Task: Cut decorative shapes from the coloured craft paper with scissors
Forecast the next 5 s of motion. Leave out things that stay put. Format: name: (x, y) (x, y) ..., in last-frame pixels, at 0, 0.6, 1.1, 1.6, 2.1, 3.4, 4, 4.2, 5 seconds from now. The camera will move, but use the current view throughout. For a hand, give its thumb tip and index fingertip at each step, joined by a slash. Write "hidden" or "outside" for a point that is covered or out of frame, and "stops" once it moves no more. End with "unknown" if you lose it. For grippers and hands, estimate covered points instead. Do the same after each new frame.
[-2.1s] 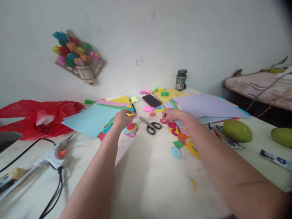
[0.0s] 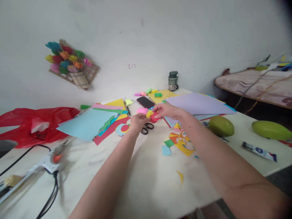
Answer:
small blue paper circle: (158, 114) (158, 114) (158, 114) (158, 114) (158, 114) (158, 114) (157, 115) (158, 119) (154, 119)
red paper circle: (154, 117) (145, 119) (125, 128) stops
small yellow paper circle: (149, 114) (146, 114) (124, 123) hidden hidden hidden hidden hidden hidden
pile of coloured paper scraps: (181, 140) (181, 140) (190, 136) (190, 138) (190, 139) (206, 132) (204, 133) stops
left hand: (153, 119)/(148, 117) (148, 117)/(144, 117) (125, 125)/(123, 123) (132, 123)/(131, 120) (158, 134)/(159, 127) (155, 129)/(155, 125) (148, 130)/(152, 127) (147, 130)/(151, 127) (151, 124)/(150, 121)
right hand: (155, 118)/(152, 113) (147, 121)/(143, 114) (133, 113)/(133, 112) (141, 120)/(140, 116) (174, 95)/(170, 97) (170, 109)/(169, 107) (157, 114)/(157, 115) (158, 112)/(157, 112) (154, 122)/(155, 120)

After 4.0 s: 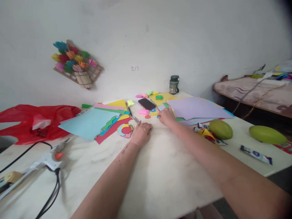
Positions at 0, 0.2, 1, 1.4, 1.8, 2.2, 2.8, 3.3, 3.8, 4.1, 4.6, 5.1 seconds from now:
small blue paper circle: (159, 117) (159, 120) (156, 120) (153, 123) (151, 122) (150, 123) (149, 123) (148, 123) (146, 124) (143, 120) (136, 118) (144, 120)
left hand: (149, 131)/(154, 128) (149, 131)/(153, 128) (153, 125)/(152, 123) (150, 124)/(150, 126) (150, 125)/(150, 126) (149, 124)/(149, 125) (147, 124)/(148, 126) (149, 126)/(148, 128) (149, 125)/(149, 127) (144, 120)/(143, 122) (137, 117)/(136, 118) (148, 121)/(145, 118)
right hand: (159, 116)/(158, 117) (159, 114)/(158, 114) (156, 123)/(157, 122) (152, 123)/(153, 122) (152, 123)/(152, 122) (151, 124)/(152, 125) (151, 119)/(152, 121) (148, 122)/(151, 124) (150, 123)/(150, 124) (150, 121)/(149, 121) (141, 130)/(143, 128) (145, 120)/(146, 122)

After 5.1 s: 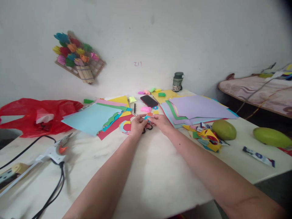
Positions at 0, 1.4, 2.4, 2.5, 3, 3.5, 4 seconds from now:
black-handled scissors: (146, 126) (146, 126) (150, 124) (152, 124) (145, 121) (145, 121) (143, 123)
small blue paper circle: (146, 117) (144, 115) (143, 117) (143, 119) (137, 124) (137, 126) (131, 123)
left hand: (150, 119)/(147, 116) (144, 116)/(142, 116) (144, 117)/(142, 118) (143, 118)/(141, 119) (138, 123)/(137, 124) (140, 124)/(138, 125) (135, 122)/(133, 123)
right hand: (148, 118)/(148, 120) (151, 119)/(149, 117) (151, 128)/(146, 122) (150, 127)/(146, 122) (141, 125)/(143, 122) (141, 125)/(143, 119) (140, 126)/(143, 124)

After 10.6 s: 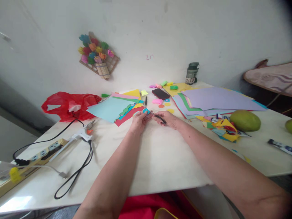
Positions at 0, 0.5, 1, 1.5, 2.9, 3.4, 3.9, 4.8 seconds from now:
black-handled scissors: (155, 114) (156, 112) (163, 107) (160, 109) (160, 116) stops
small blue paper circle: (146, 111) (146, 111) (152, 114) (154, 117) (150, 113) stops
left hand: (148, 112)/(147, 113) (148, 111)/(147, 113) (154, 116)/(151, 118) (155, 117)/(152, 118) (152, 115)/(149, 116) stops
right hand: (153, 118)/(153, 119) (153, 117)/(155, 116) (158, 112)/(159, 108) (158, 116)/(157, 109) (159, 119)/(161, 121) stops

